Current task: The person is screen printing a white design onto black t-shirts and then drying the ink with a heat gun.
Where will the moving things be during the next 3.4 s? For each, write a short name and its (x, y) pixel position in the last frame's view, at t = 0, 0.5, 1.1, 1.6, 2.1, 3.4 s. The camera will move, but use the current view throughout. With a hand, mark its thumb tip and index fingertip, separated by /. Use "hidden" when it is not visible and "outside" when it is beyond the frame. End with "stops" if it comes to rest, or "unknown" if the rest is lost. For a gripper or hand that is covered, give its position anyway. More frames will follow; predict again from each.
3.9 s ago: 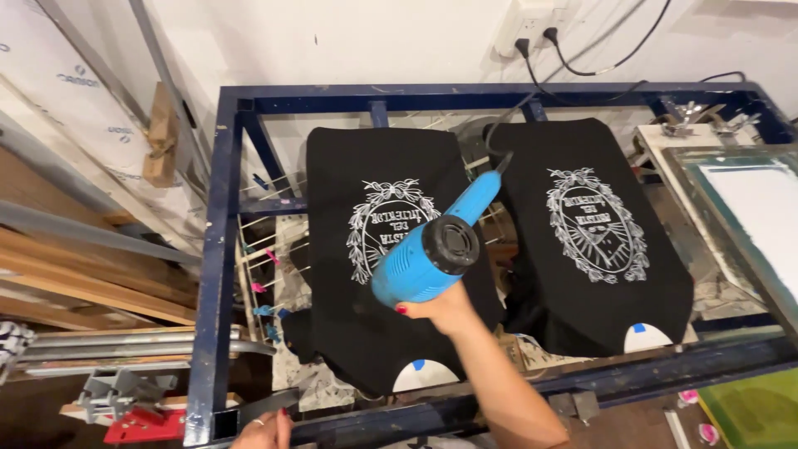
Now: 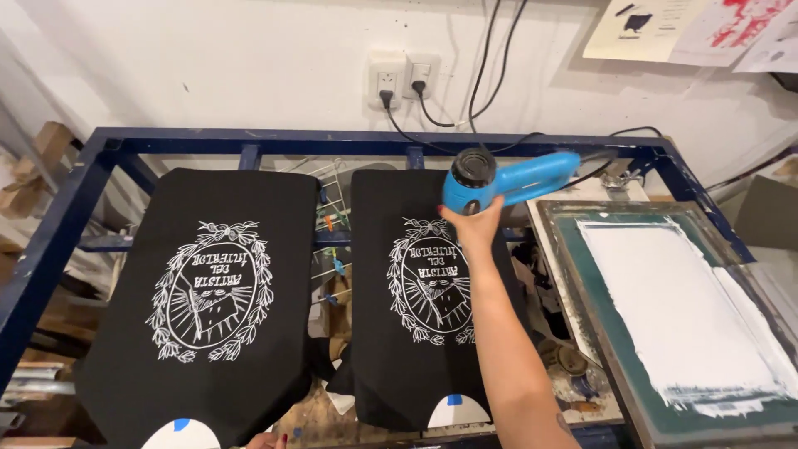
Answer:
blue heat gun: (486, 183) (479, 202) (489, 217) (493, 229) (497, 245) (501, 297)
right hand: (437, 212)/(483, 187) (430, 230)/(470, 203) (442, 248)/(480, 218) (444, 262)/(486, 232) (448, 280)/(487, 247) (460, 335)/(480, 291)

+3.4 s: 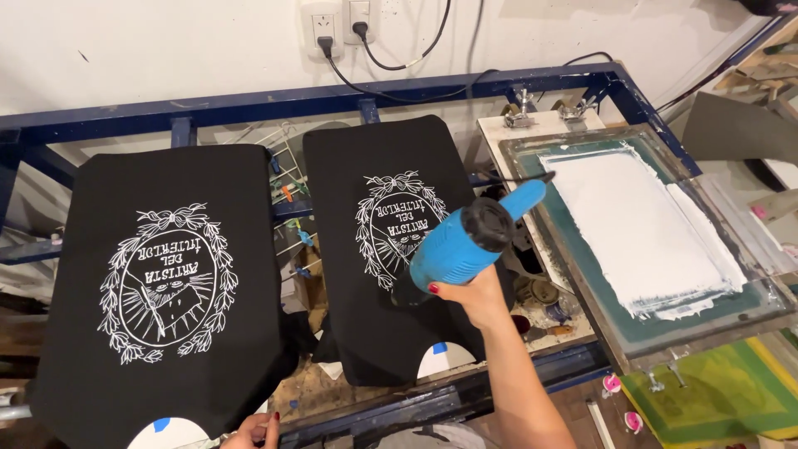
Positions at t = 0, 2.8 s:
blue heat gun: (469, 241) (434, 109)
right hand: (432, 285)/(448, 238) (386, 139)/(426, 117)

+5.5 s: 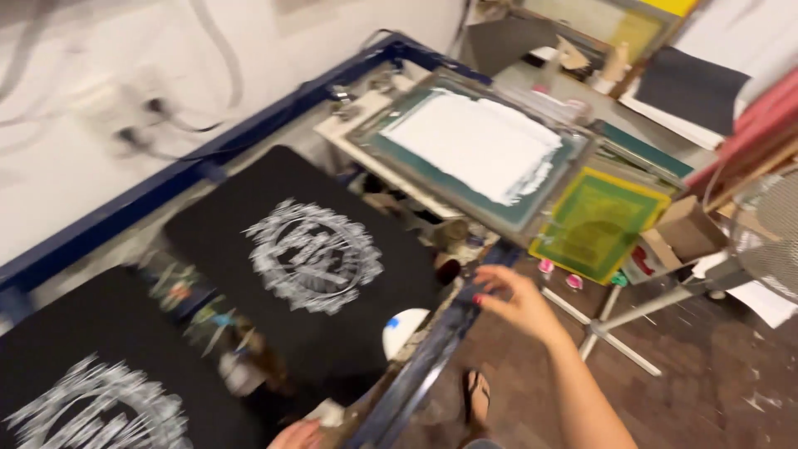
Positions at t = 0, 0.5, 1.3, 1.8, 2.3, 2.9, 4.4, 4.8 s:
green printing screen with white ink: (468, 147) (468, 147) (465, 157) (326, 190) (63, 417) (109, 415) hidden (145, 436)
metal squeegee: (530, 110) (520, 103) (507, 98) (430, 107) (218, 301) (253, 312) (31, 343) (42, 347)
left hand: (305, 434)/(311, 419) (469, 236)/(440, 223) (417, 219)/(423, 232) (225, 321)/(233, 317) outside outside unknown
right hand: (479, 299)/(477, 271) (527, 103)/(544, 88) (514, 96)/(511, 113) (454, 104)/(443, 125) (255, 280)/(271, 280) (298, 295)/(300, 295) (80, 328)/(72, 312) (84, 347)/(102, 315)

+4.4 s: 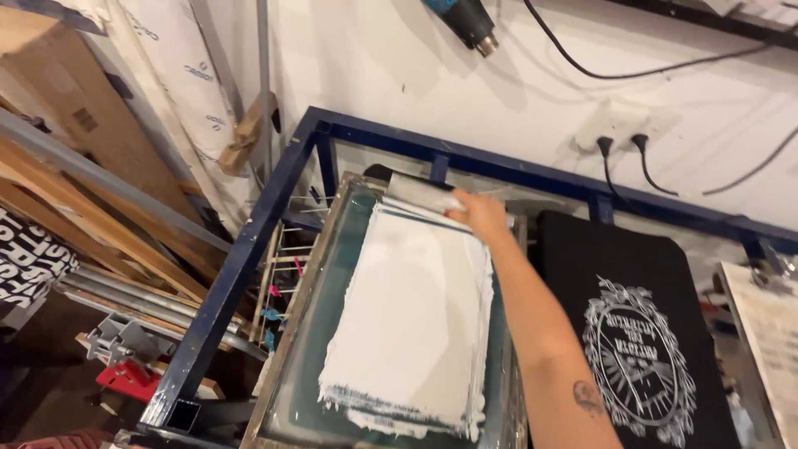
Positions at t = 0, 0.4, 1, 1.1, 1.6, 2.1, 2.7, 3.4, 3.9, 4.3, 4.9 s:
green printing screen with white ink: hidden (415, 312) (415, 312) (415, 312) (415, 312) (415, 312) (422, 315) (579, 350) (636, 386) (633, 386) (646, 390)
metal squeegee: (439, 202) (436, 211) (435, 236) (433, 255) (418, 366) (411, 373) (534, 347) (729, 379) (771, 428) (724, 367) (646, 270)
right hand: (449, 214)/(454, 201) (434, 223)/(455, 216) (431, 249)/(459, 240) (427, 265)/(456, 256) (407, 376)/(442, 371) (408, 393)/(443, 378) (546, 342)/(539, 365) (756, 391)/(720, 388) outside/(766, 436) (740, 387)/(736, 381) (649, 285)/(661, 276)

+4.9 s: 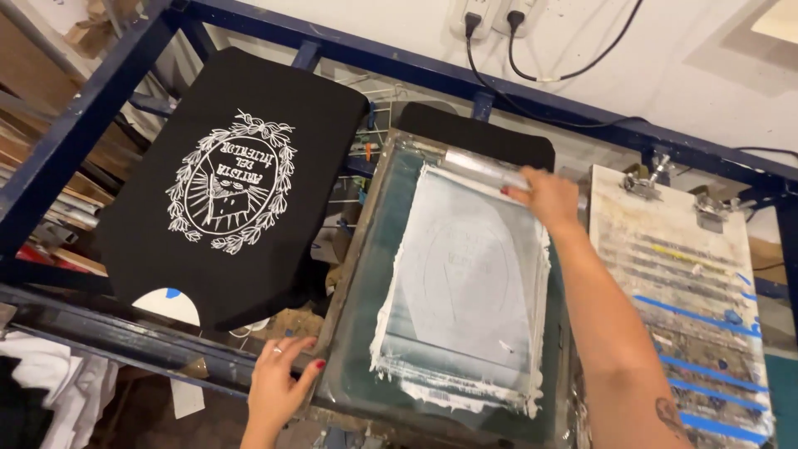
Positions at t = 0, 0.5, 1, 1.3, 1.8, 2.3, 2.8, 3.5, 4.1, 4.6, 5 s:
green printing screen with white ink: (459, 289) (462, 290) (463, 286) (468, 286) (462, 292) (490, 220) (486, 233) (452, 258) (444, 261) (448, 261) (451, 261)
metal squeegee: (505, 178) (506, 168) (473, 285) (448, 380) (585, 327) (667, 307) (639, 312) (570, 315) (560, 115) (499, 135) (476, 188)
left hand: (320, 359)/(314, 341) (322, 361)/(314, 346) (323, 354)/(315, 343) (319, 346)/(314, 331) (337, 277)/(335, 289) (330, 242)/(333, 242) (327, 250)/(335, 252) (339, 280)/(326, 256) (410, 431)/(414, 388) unknown
right hand: (503, 193)/(522, 186) (498, 178)/(520, 162) (463, 296)/(500, 288) (467, 402)/(480, 390) (606, 323)/(597, 342) (688, 329)/(653, 304) (660, 338)/(628, 309) (594, 318)/(572, 320) (562, 139)/(558, 143) (514, 144)/(532, 132) (476, 199)/(490, 188)

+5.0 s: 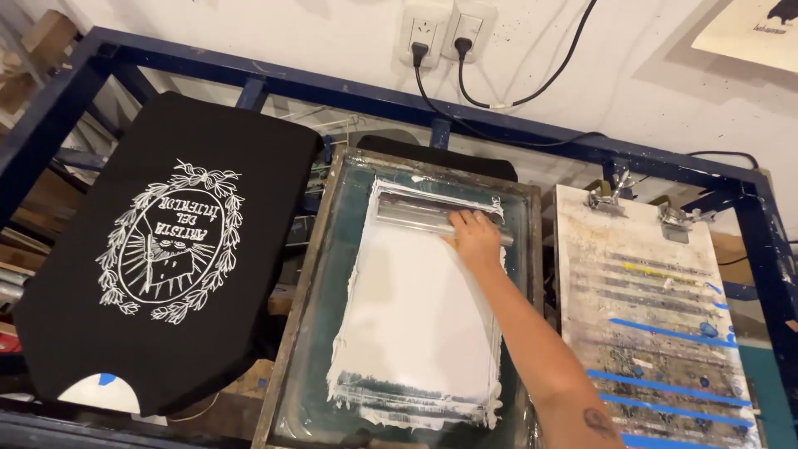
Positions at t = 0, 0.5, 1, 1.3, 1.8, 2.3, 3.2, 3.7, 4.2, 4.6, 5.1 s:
green printing screen with white ink: (414, 306) (414, 306) (414, 306) (414, 306) (414, 306) (423, 294) (651, 365) (678, 393) (634, 373) (649, 380) (667, 384)
metal squeegee: (440, 218) (442, 190) (440, 229) (429, 313) (416, 365) (539, 323) (791, 403) (790, 417) (648, 266) (649, 240) (682, 393)
right hand: (441, 230)/(454, 216) (439, 203)/(463, 188) (431, 248)/(462, 236) (421, 329)/(455, 316) (412, 392)/(450, 373) (554, 322)/(554, 336) outside/(779, 408) outside (638, 282)/(656, 268) (656, 249)/(657, 225) (675, 407)/(704, 391)

